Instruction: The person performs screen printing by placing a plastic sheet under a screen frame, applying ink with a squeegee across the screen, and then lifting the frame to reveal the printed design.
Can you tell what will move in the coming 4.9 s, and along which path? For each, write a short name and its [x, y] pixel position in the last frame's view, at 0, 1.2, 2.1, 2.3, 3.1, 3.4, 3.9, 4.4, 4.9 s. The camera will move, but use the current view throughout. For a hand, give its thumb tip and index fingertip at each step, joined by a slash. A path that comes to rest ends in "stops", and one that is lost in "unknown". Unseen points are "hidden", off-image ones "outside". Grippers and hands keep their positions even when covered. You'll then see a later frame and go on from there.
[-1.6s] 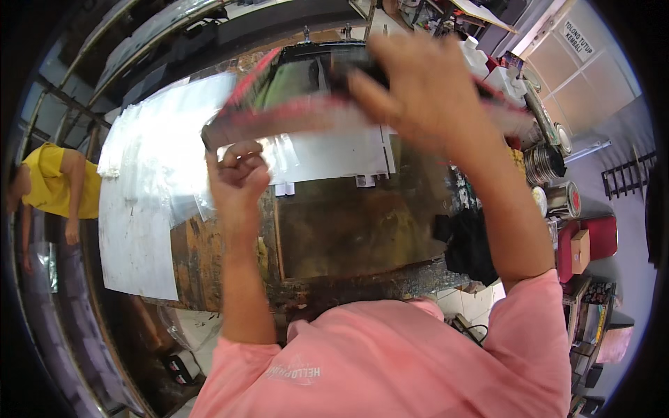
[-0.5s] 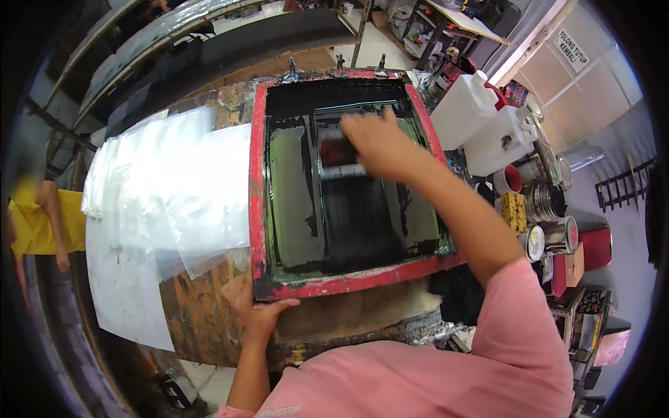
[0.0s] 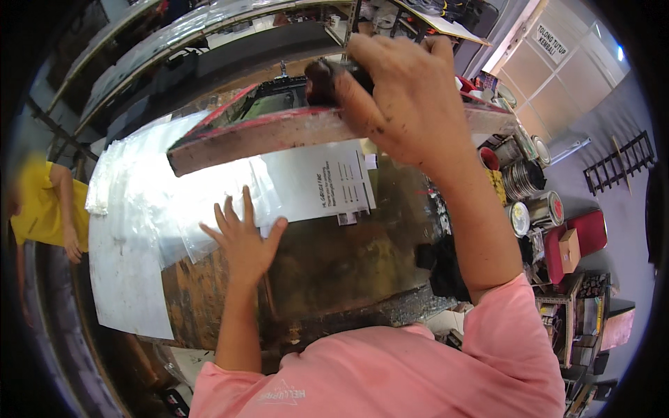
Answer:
red screen printing frame: [340, 104] [334, 76] [333, 147] [330, 167] [331, 169] [335, 165] [319, 72] [283, 94] [310, 101]
ink-stained squeegee: [361, 82] [345, 44] [348, 164] [335, 126] [346, 215] [349, 210] [345, 145] [338, 49] [340, 68]
clear plastic sheet: [274, 190] [146, 224] [146, 224] hidden hidden hidden hidden hidden hidden
clear plastic sheet: hidden [265, 175] [217, 192] [217, 192] [217, 192] [217, 192] [282, 164] [168, 221] [111, 261]
left hand: [281, 223]/[238, 193] [358, 240]/[329, 193] [276, 242]/[241, 202] [293, 278]/[252, 244] [291, 280]/[256, 253] [281, 257]/[238, 223] [287, 215]/[239, 185] [147, 264]/[127, 259] [302, 229]/[274, 199]
right hand: [338, 83]/[364, 67] [311, 34]/[364, 47] [357, 176]/[351, 140] [342, 138]/[332, 115] [348, 211]/[341, 204] [326, 228]/[347, 200] [297, 41]/[355, 47] [301, 11]/[353, 39] [320, 68]/[342, 43]

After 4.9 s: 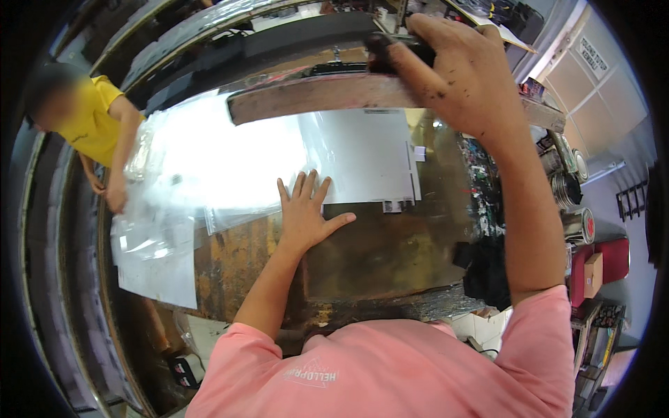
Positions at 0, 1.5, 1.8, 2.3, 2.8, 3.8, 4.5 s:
red screen printing frame: [382, 82] [372, 87] [379, 90] [381, 95] [376, 95] [416, 81] [386, 156]
ink-stained squeegee: [413, 54] [415, 64] [414, 65] [415, 74] [412, 72] [410, 45] [402, 182]
clear plastic sheet: [287, 162] [233, 165] [226, 163] [230, 158] [236, 158] [315, 172] [262, 161]
left hand: [348, 212]/[322, 178] [271, 172]/[270, 179] [259, 162]/[263, 173] [279, 174]/[274, 180] [244, 152]/[251, 160] [413, 241]/[396, 195] [332, 252]/[302, 213]
right hand: [396, 52]/[415, 32] [407, 62]/[426, 46] [393, 60]/[421, 45] [394, 69]/[419, 51] [396, 71]/[420, 51] [385, 41]/[426, 48] [412, 191]/[406, 167]

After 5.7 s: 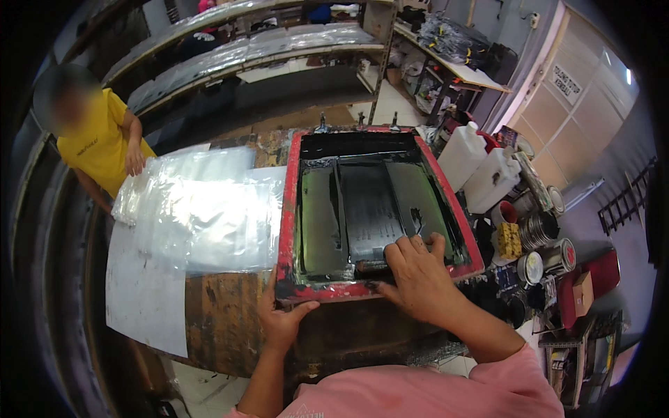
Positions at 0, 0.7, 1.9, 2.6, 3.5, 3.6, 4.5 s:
red screen printing frame: [371, 204] [376, 135] [358, 142] [370, 160] [387, 150] [387, 152] [361, 220]
ink-stained squeegee: [391, 269] [395, 121] [399, 121] [401, 143] [391, 122] [394, 125] [362, 154]
clear plastic sheet: [249, 219] [295, 226] [284, 222] [177, 244] [250, 190] [250, 190] hidden
clear plastic sheet: hidden hidden hidden hidden [298, 227] [299, 223] [262, 223]
left hand: [319, 302]/[278, 264] [296, 237]/[256, 222] [306, 236]/[302, 234] [181, 247]/[160, 242] [391, 297]/[372, 254] [392, 295]/[374, 253] [323, 325]/[287, 285]
right hand: [385, 278]/[391, 256] [384, 123]/[408, 109] [389, 123]/[410, 99] [388, 144]/[411, 124] [378, 129]/[415, 125] [375, 125]/[417, 125] [367, 159]/[359, 142]

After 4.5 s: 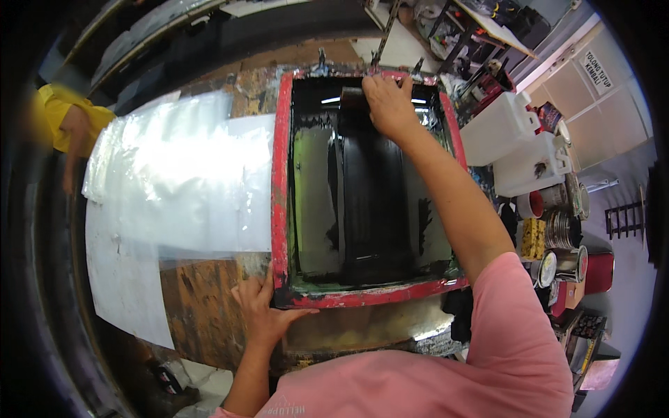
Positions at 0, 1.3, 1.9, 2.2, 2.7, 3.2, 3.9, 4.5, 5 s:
red screen printing frame: [366, 186] [357, 118] [364, 142] [411, 164] [457, 129] [406, 164] [369, 183] [371, 178] [411, 152]
ink-stained squeegee: [371, 99] [467, 82] [460, 95] [463, 112] [468, 67] [435, 174] [380, 199] [394, 220] [478, 143]
clear plastic sheet: [240, 190] [270, 214] [131, 280] [109, 332] [109, 332] [109, 332] hidden hidden hidden
clear plastic sheet: hidden hidden hidden [280, 178] [289, 184] [233, 189] [233, 189] [233, 189] [280, 206]
left hand: [316, 313]/[273, 266] [319, 236]/[266, 199] [169, 245]/[143, 229] [377, 267]/[347, 211] [407, 278]/[388, 223] [302, 255]/[249, 198] [314, 309]/[273, 272] [314, 304]/[265, 263] [315, 256]/[260, 218]
right hand: [377, 106]/[369, 85] [475, 80]/[491, 47] [473, 99]/[492, 55] [441, 115]/[473, 73] [460, 73]/[507, 86] [405, 195]/[448, 146] [388, 197]/[380, 190] [400, 219]/[395, 200] [453, 148]/[497, 111]

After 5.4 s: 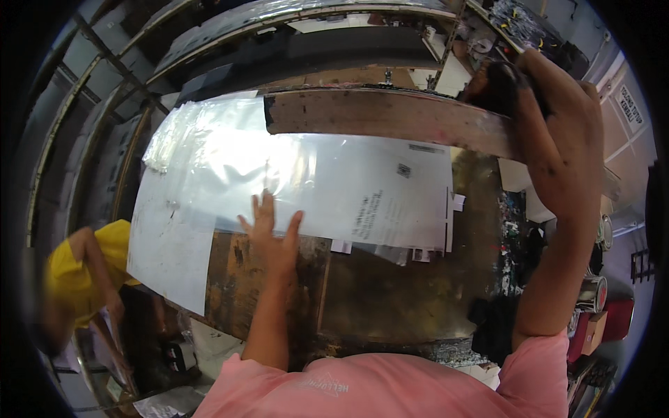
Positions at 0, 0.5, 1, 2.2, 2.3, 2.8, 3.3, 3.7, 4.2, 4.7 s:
red screen printing frame: [429, 113] [446, 126] [475, 141] [424, 193] [420, 192] [420, 196] [444, 181] [430, 118] [434, 134] [466, 149]
ink-stained squeegee: [504, 90] [504, 121] [506, 119] [438, 130] [431, 124] [428, 240] [471, 215] [499, 85] [491, 118] [489, 117]
clear plastic sheet: [319, 190] [189, 202] [185, 303] hidden hidden hidden hidden hidden hidden hidden
clear plastic sheet: hidden hidden [350, 185] [306, 178] [306, 178] [306, 178] [306, 178] [350, 188] [208, 193] [170, 306]
left hand: [301, 212]/[269, 192] [273, 229]/[243, 201] [435, 272]/[416, 218] [356, 296]/[324, 250] [355, 298]/[323, 255] [354, 294]/[325, 258] [361, 257]/[312, 200] [353, 210]/[313, 179] [205, 227]/[183, 212] [427, 270]/[410, 215]
right hand: [515, 85]/[524, 63] [500, 114]/[520, 89] [489, 109]/[518, 104] [439, 142]/[438, 119] [433, 134]/[429, 112] [433, 240]/[429, 229] [443, 224]/[475, 202] [508, 88]/[503, 77] [499, 118]/[509, 93] [473, 117]/[500, 106]

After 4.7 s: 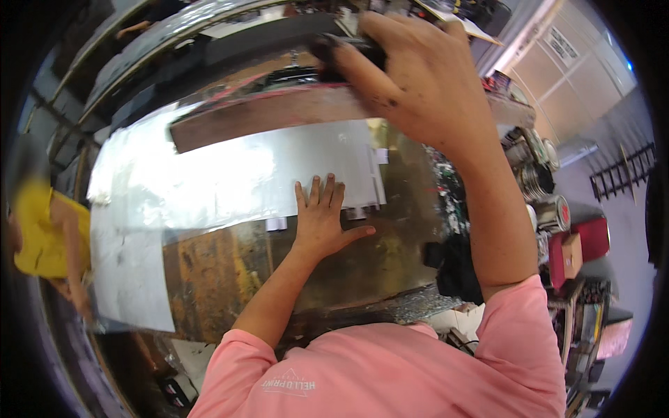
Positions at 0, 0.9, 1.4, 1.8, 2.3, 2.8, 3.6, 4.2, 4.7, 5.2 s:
red screen printing frame: [345, 92] [349, 145] [341, 166] [346, 163] [356, 126] [310, 47] [335, 78] [362, 72] [344, 155] [341, 170]
ink-stained squeegee: [361, 57] [363, 151] [353, 185] [343, 100] [379, 139] [375, 106] [366, 43] [361, 109] [358, 137] [342, 116]
clear plastic sheet: [274, 178] [231, 177] [231, 177] [231, 177] [231, 177] [257, 164] [123, 233] [123, 233] hidden hidden
clear plastic sheet: hidden hidden hidden hidden hidden hidden [261, 168] [275, 176] [228, 175] [228, 175]
left hand: [368, 231]/[337, 183] [283, 232]/[243, 189] [304, 276]/[264, 245] [301, 279]/[257, 243] [276, 211]/[220, 175] [231, 198]/[204, 185] [339, 237]/[315, 187] [371, 237]/[356, 183] [302, 269]/[256, 226] [299, 284]/[261, 248]
right hand: [339, 60]/[374, 47] [354, 166]/[365, 132] [362, 187]/[353, 179] [349, 105]/[340, 93] [358, 152]/[390, 127] outside/[386, 15] [344, 22]/[387, 42] [342, 34]/[386, 36] [366, 148]/[358, 125] [346, 125]/[339, 115]

